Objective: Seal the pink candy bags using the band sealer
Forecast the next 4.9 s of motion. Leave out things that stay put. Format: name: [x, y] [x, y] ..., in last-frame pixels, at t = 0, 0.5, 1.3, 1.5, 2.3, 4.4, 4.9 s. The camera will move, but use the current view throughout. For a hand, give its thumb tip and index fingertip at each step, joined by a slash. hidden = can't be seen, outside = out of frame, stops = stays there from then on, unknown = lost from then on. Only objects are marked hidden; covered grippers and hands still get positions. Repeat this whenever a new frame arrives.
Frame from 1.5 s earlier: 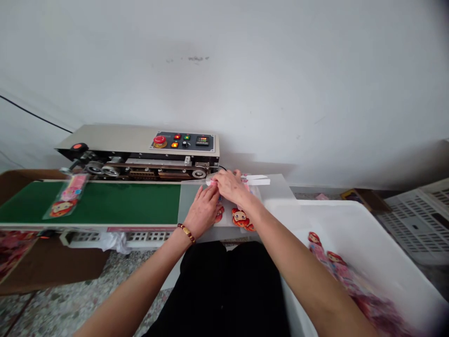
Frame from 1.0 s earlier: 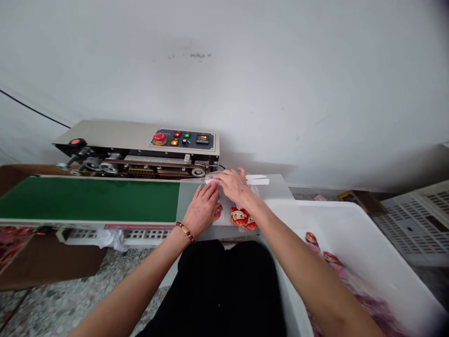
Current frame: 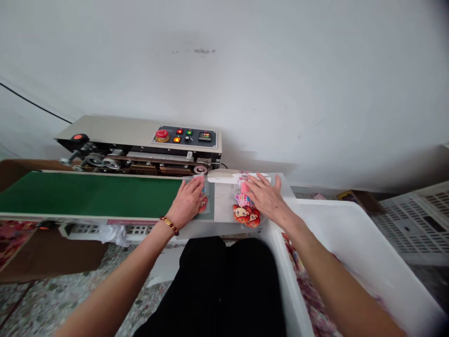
pink candy bag: [201, 195] [134, 191] [134, 191] hidden hidden hidden hidden
pink candy bag: [242, 201] [215, 198] [149, 192] [149, 192] [149, 192] hidden hidden
pink candy bag: [253, 211] [247, 208] [218, 200] [217, 199] [167, 189] hidden hidden
pink candy bag: hidden hidden [251, 188] [237, 194] [222, 193] hidden hidden
left hand: [200, 194]/[206, 181] [210, 200]/[217, 190] [206, 197]/[211, 190] [218, 203]/[223, 191] [172, 195]/[176, 183] unknown
right hand: [249, 189]/[242, 183] [225, 184]/[219, 180] [223, 186]/[215, 184] [235, 194]/[227, 189] [220, 201]/[211, 198] [318, 259]/[316, 252] unknown

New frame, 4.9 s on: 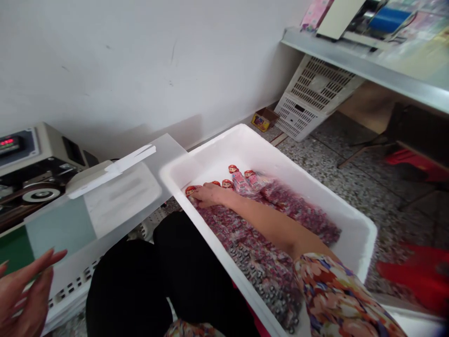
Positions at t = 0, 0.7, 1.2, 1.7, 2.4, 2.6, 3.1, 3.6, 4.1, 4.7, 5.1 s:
bunch of pink candy bags: [210, 194] [207, 188] [148, 185] [134, 188] [127, 192] [135, 183] [131, 188] [123, 190] [127, 184] [127, 184] [123, 183]
pink candy bag: hidden hidden hidden hidden [71, 225] [40, 242] outside outside hidden hidden hidden
pink candy bag: hidden hidden hidden hidden [84, 213] [69, 219] [42, 233] outside outside hidden hidden
pink candy bag: hidden hidden hidden hidden hidden hidden [113, 199] [70, 217] outside stops
pink candy bag: hidden hidden hidden hidden hidden hidden hidden hidden [76, 216] [20, 244] outside
pink candy bag: hidden hidden hidden hidden hidden hidden hidden hidden hidden [93, 207] [70, 216]

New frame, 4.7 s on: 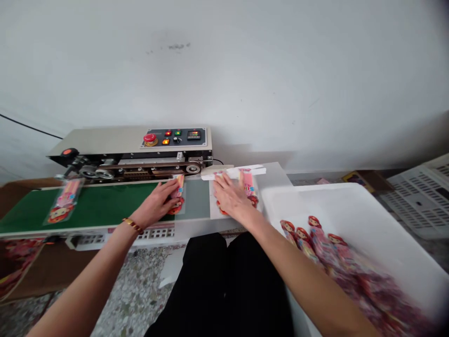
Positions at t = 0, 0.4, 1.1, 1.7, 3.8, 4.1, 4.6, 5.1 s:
bunch of pink candy bags: [248, 189] [246, 188] [247, 189] [231, 191] hidden hidden hidden hidden
pink candy bag: [177, 194] [128, 198] [128, 198] hidden hidden hidden hidden hidden
pink candy bag: [222, 195] [213, 194] [140, 198] [140, 198] hidden hidden hidden hidden
pink candy bag: hidden hidden [206, 193] [159, 192] hidden hidden hidden hidden
bunch of pink candy bags: hidden hidden hidden hidden [293, 241] [290, 239] [292, 237] [320, 230]
left hand: [177, 197]/[179, 185] [205, 195]/[209, 184] [190, 193]/[196, 185] [167, 194]/[170, 185] unknown
right hand: [217, 191]/[211, 186] [224, 187]/[218, 180] [209, 189]/[206, 181] [212, 190]/[209, 183] [288, 253]/[285, 239] [287, 251]/[284, 239] [301, 232]/[299, 231] [346, 225]/[342, 229]

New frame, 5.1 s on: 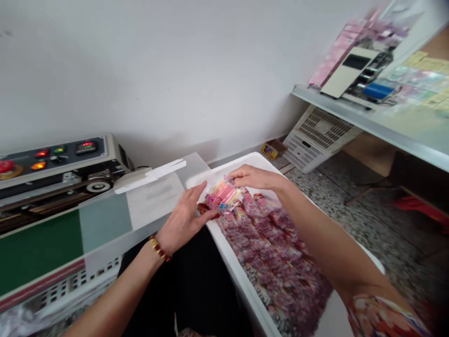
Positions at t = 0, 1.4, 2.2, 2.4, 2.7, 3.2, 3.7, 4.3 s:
bunch of pink candy bags: [222, 198] [160, 194] [161, 195] [165, 186] [162, 189] [167, 187] stops
pink candy bag: hidden hidden [104, 215] [70, 229] outside outside hidden hidden
pink candy bag: hidden hidden [138, 201] [123, 208] [117, 206] [48, 231] outside outside
left hand: [212, 209]/[208, 183] [113, 208]/[119, 198] [112, 212]/[117, 201] [80, 223]/[85, 211] [130, 208]/[134, 192] [83, 222]/[92, 209] [130, 210]/[135, 194] [135, 211]/[139, 196]
right hand: [234, 186]/[234, 190] [147, 191]/[145, 190] [149, 195]/[147, 189] [125, 204]/[125, 197] [144, 196]/[138, 191] [121, 206]/[117, 199] [151, 189]/[147, 188] [137, 184]/[135, 190]

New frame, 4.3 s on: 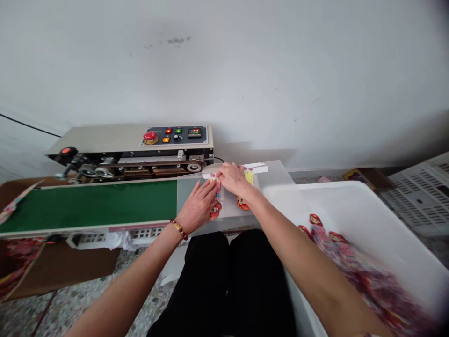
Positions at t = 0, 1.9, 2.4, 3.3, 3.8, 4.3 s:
bunch of pink candy bags: hidden [291, 241] [280, 236] [312, 228] [283, 200] [240, 190]
right hand: [220, 175]/[215, 179] [294, 246]/[290, 238] [269, 249]/[265, 231] [342, 234]/[343, 240] [304, 184]/[289, 189] [240, 173]/[241, 171]

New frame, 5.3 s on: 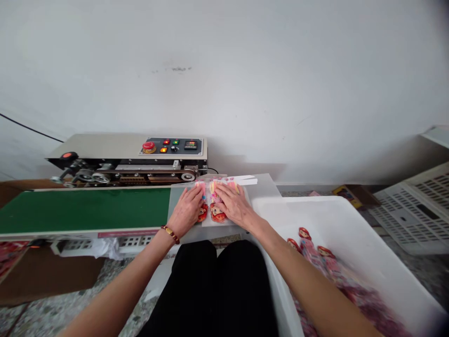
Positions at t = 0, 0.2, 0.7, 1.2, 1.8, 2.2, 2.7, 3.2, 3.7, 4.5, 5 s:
bunch of pink candy bags: [223, 201] [223, 202] [223, 201] [223, 203] [222, 201] [234, 199] [227, 203] [224, 199] [226, 199] [228, 201] [206, 201]
pink candy bag: [201, 203] [201, 201] [176, 202] [109, 203] [109, 203] hidden hidden hidden hidden hidden hidden
pink candy bag: hidden hidden [207, 202] [205, 204] [190, 200] [138, 202] [138, 202] [138, 202] hidden hidden hidden
pink candy bag: hidden hidden hidden hidden hidden [197, 201] [201, 203] [172, 201] [104, 203] [104, 203] hidden
pink candy bag: hidden hidden hidden hidden hidden hidden [214, 206] [204, 204] [198, 201] [104, 201] [104, 201]
pink candy bag: hidden hidden hidden hidden hidden hidden hidden hidden [207, 205] [193, 200] [135, 201]
left hand: [202, 201]/[208, 191] [201, 201]/[207, 191] [176, 202]/[183, 193] [207, 204]/[213, 194] [189, 202]/[192, 194] [184, 202]/[188, 192] [203, 207]/[208, 195] [173, 204]/[177, 195] [200, 204]/[205, 194] [193, 203]/[199, 192] [197, 203]/[203, 193]
right hand: [217, 200]/[212, 190] [217, 198]/[213, 191] [200, 198]/[198, 192] [214, 199]/[209, 195] [213, 197]/[209, 188] [197, 195]/[195, 187] [216, 199]/[213, 193] [203, 200]/[200, 191] [210, 201]/[206, 193] [222, 200]/[217, 192] [208, 200]/[202, 191]

